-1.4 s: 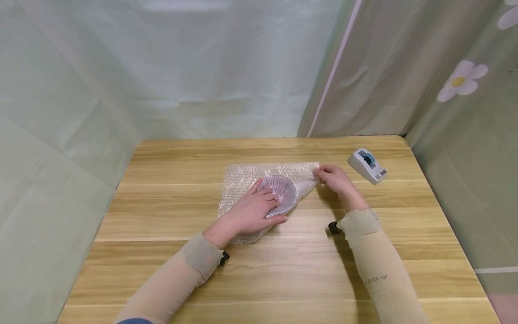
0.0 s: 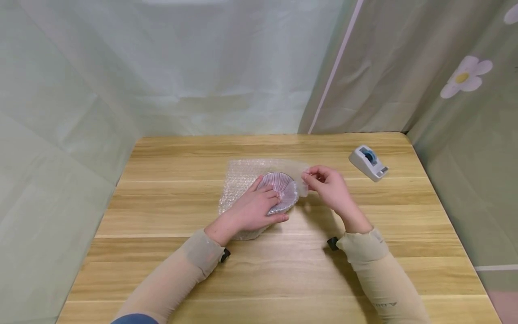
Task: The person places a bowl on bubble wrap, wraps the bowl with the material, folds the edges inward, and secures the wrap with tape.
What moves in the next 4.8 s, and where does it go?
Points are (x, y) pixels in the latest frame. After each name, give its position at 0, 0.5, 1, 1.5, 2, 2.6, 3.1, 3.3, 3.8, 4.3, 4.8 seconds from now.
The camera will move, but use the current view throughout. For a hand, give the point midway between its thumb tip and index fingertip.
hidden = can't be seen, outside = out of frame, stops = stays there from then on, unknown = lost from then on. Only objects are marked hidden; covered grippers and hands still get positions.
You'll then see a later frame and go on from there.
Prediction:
right hand: (295, 176) (279, 186) (273, 189) (270, 193) (270, 197) (274, 199) (272, 201) (272, 201) (274, 211) (276, 203) (278, 205)

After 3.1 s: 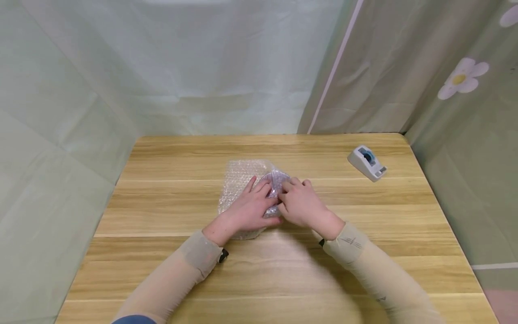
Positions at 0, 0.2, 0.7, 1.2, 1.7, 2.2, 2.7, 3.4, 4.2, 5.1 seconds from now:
left hand: (273, 211) (274, 211) (274, 210) (272, 210) (268, 211) (239, 177) (213, 166) (219, 169) (220, 162) (250, 158)

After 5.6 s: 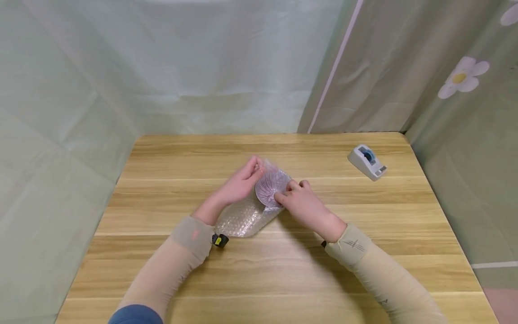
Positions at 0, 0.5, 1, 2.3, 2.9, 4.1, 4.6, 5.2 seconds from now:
left hand: (254, 171) (261, 186) (265, 193) (265, 203) (265, 202) (263, 203) stops

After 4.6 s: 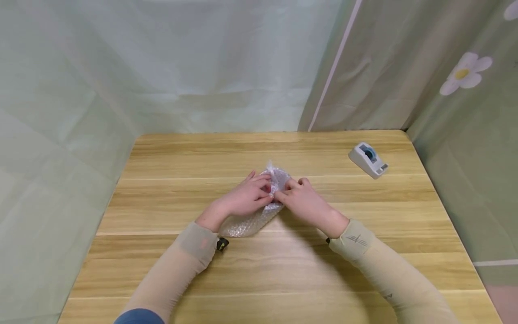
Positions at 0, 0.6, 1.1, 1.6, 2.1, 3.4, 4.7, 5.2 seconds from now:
left hand: (263, 201) (262, 204) (260, 203) (218, 206) (207, 224) (204, 232) (208, 212) (231, 187)

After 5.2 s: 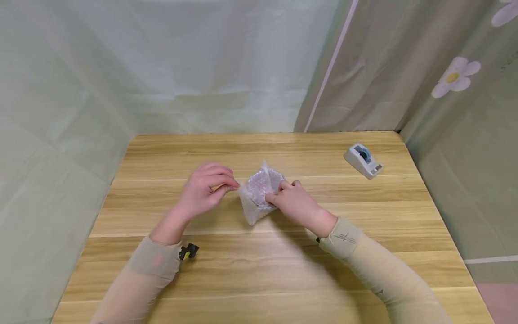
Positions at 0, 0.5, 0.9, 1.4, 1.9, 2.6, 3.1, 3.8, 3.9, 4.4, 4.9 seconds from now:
left hand: (228, 187) (257, 175) (266, 174) (267, 184) (265, 184) (263, 182) (263, 184) (246, 195) (246, 196) (251, 197) (252, 196)

